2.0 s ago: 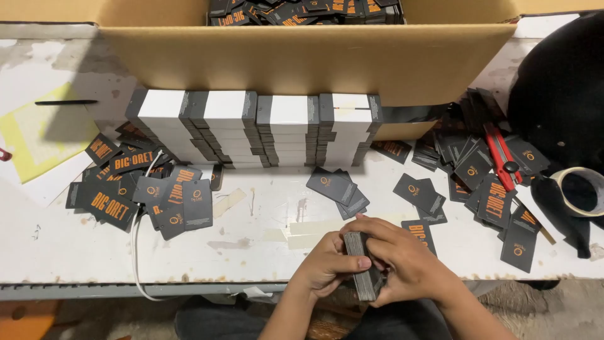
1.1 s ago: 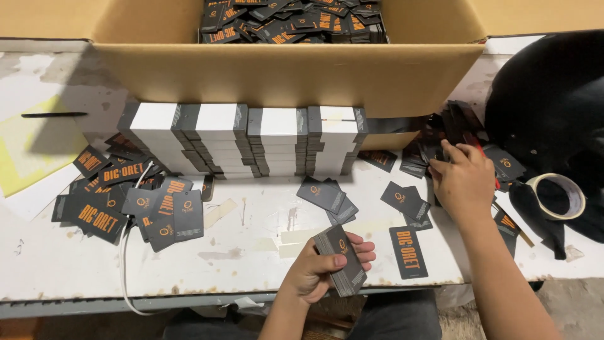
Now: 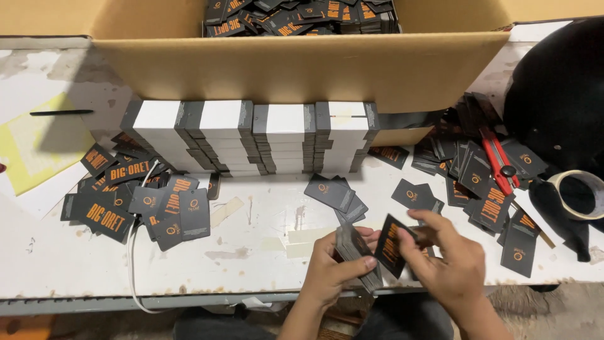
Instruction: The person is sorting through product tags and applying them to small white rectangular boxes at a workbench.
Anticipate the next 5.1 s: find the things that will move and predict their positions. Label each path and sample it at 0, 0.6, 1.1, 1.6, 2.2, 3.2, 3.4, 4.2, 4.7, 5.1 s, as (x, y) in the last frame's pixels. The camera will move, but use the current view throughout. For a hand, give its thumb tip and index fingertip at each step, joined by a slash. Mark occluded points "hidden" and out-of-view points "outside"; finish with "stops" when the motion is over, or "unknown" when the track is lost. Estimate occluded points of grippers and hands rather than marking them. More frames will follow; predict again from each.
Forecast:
stack of black product tags: (358, 257) (365, 266) (360, 270) (358, 271) (356, 276) (356, 273) (359, 276) (355, 266) stops
black tag with orange print: (394, 246) (370, 255) hidden hidden hidden hidden hidden hidden hidden hidden
left hand: (376, 262)/(373, 235) (381, 273)/(381, 245) (372, 274)/(380, 255) (368, 267)/(369, 253) (368, 274)/(371, 256) (370, 273)/(371, 252) (371, 275)/(372, 250) (363, 266)/(374, 248) stops
right hand: (401, 236)/(413, 216) (367, 245)/(365, 224) (370, 316)/(360, 219) (351, 297)/(345, 232) (345, 302)/(342, 240) (354, 318)/(343, 232) (350, 305)/(341, 243) (463, 189)/(463, 162) (462, 189)/(459, 183) (446, 197)/(466, 185)

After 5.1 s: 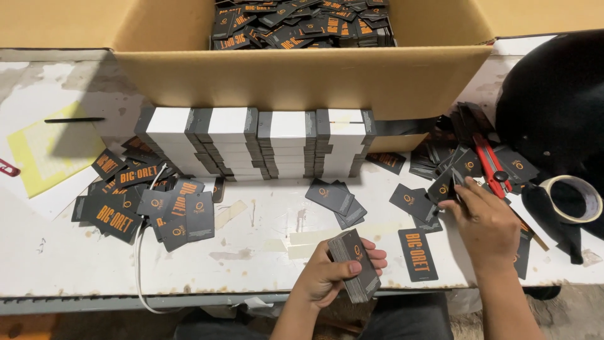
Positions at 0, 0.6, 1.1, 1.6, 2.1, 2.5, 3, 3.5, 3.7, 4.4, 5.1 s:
black tag with orange print: (460, 183) (360, 253) (378, 253) (403, 249) (375, 268) (367, 271) hidden hidden hidden hidden hidden
black tag with orange print: (446, 184) (447, 185) (447, 185) (447, 185) (447, 185) (447, 185) (447, 185) (447, 185) (443, 194) (374, 260) (366, 262)
black tag with orange print: (412, 201) (412, 201) (412, 201) (412, 201) (412, 201) (412, 201) (412, 201) (412, 201) (415, 201) (397, 196) (397, 196)
left hand: (361, 267)/(372, 248) (359, 270)/(369, 249) (355, 263)/(356, 242) (357, 262)/(370, 248) (361, 267)/(368, 246) (362, 269)/(369, 253) (367, 274)/(373, 263) (362, 270)/(369, 249) (359, 268)/(373, 252) (365, 273)/(365, 242) (368, 270)/(372, 248)
right hand: (441, 200)/(459, 189) (367, 289)/(370, 271) (394, 271)/(396, 257) (427, 255)/(430, 234) (380, 246)/(377, 229) (369, 245)/(365, 236) (374, 299)/(378, 271) (402, 326)/(370, 264) (452, 201)/(430, 171) (380, 266)/(383, 241) (371, 267)/(379, 261)

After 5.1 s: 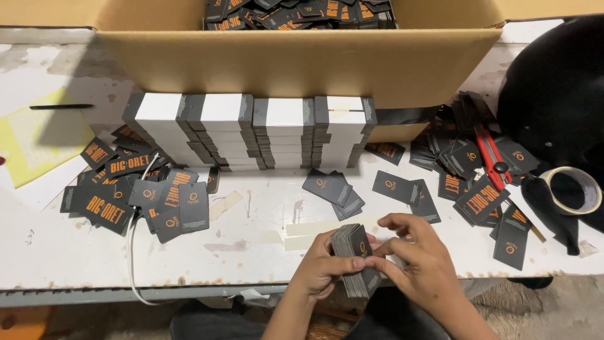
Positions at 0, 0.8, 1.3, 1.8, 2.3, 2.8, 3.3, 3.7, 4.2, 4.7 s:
stack of black product tags: (354, 261) (353, 257) (352, 256) (349, 260) (361, 272) (351, 266) (350, 262) (350, 258) (344, 253) (341, 250)
black tag with orange print: hidden hidden (457, 220) (357, 251) hidden hidden hidden hidden hidden hidden
left hand: (366, 263)/(369, 240) (361, 261)/(370, 240) (357, 258)/(369, 238) (357, 265)/(371, 240) (373, 278)/(372, 255) (370, 271)/(375, 246) (367, 265)/(372, 245) (368, 256)/(378, 236) (359, 245)/(363, 229) (354, 239)/(366, 231)
right hand: (368, 259)/(377, 254) (423, 189)/(428, 166) (453, 210)/(456, 204) (383, 281)/(368, 274) (353, 290)/(364, 272) (344, 289)/(361, 269) (367, 311)/(355, 234) (367, 297)/(349, 228) (371, 263)/(376, 240) (372, 281)/(403, 241)

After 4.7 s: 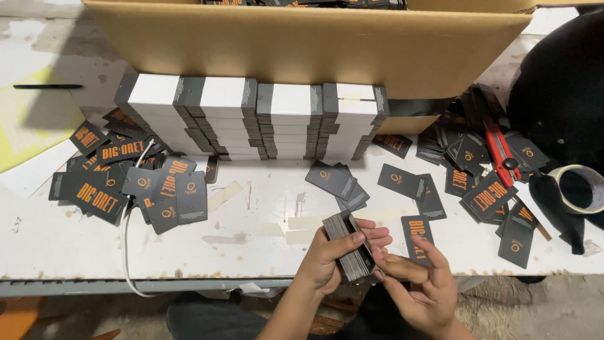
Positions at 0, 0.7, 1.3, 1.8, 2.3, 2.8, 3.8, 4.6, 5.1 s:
stack of black product tags: (349, 246) (347, 246) (358, 256) (357, 253) (347, 246) (350, 242) (350, 249) (352, 254) (350, 254)
black tag with orange print: (362, 241) (363, 242) (373, 257) (371, 250) (405, 206) (250, 196) (191, 177) stops
black tag with orange print: hidden hidden hidden hidden hidden hidden (433, 220) (363, 251) (362, 251)
left hand: (364, 236)/(375, 226) (360, 234)/(371, 225) (377, 256)/(382, 239) (375, 251)/(386, 235) (361, 236)/(374, 227) (357, 232)/(358, 226) (369, 248)/(371, 226) (367, 249)/(367, 228) (361, 246)/(370, 218)
right hand: (379, 278)/(413, 238) (380, 267)/(375, 254) (374, 309)/(371, 228) (372, 301)/(367, 213) (435, 198)/(413, 197) (266, 186)/(258, 171) (452, 210)/(457, 187) (364, 294)/(368, 253) (368, 300)/(363, 249)

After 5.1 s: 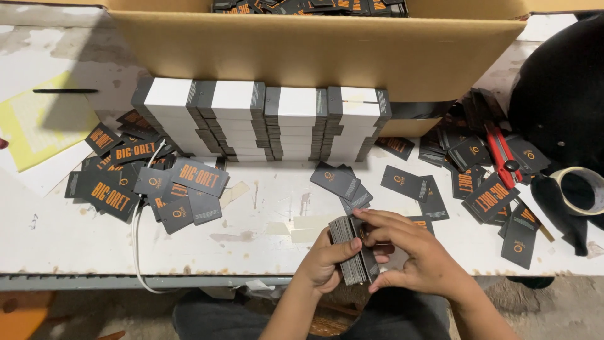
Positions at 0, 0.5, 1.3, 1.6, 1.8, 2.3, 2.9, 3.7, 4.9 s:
stack of black product tags: (352, 250) (353, 249) (356, 250) (368, 244) (372, 241) (367, 245) (351, 241) (351, 249) (345, 248)
left hand: (362, 242)/(372, 217) (367, 244)/(376, 228) (376, 249)/(374, 239) (365, 244)/(381, 224) (378, 249)/(386, 229) (380, 249)/(386, 233) (361, 236)/(351, 222) (330, 237)/(336, 242) (326, 255)/(335, 241)
right hand: (369, 294)/(365, 245) (367, 292)/(368, 243) (359, 280)/(375, 244) (363, 271)/(385, 238) (362, 268)/(388, 238) (363, 270)/(384, 238) (359, 258)/(368, 236) (353, 259)/(351, 227) (354, 255)/(342, 229)

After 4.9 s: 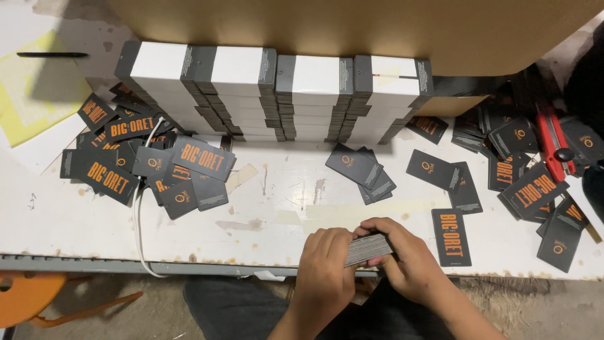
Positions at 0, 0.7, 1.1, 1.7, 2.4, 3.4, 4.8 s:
stack of black product tags: (366, 249) (361, 252) (363, 248) (355, 267) (407, 335) (380, 309) (380, 306)
left hand: (345, 259)/(356, 243) (335, 234)/(340, 212) (335, 235)/(351, 219) (384, 266)/(371, 242) (422, 328)/(414, 293) (397, 312)/(401, 284) (397, 305)/(398, 277)
right hand: (375, 256)/(362, 227) (375, 256)/(360, 232) (378, 254)/(361, 235) (378, 288)/(382, 267) outside/(396, 275) (500, 157)/(515, 138) outside/(402, 321)

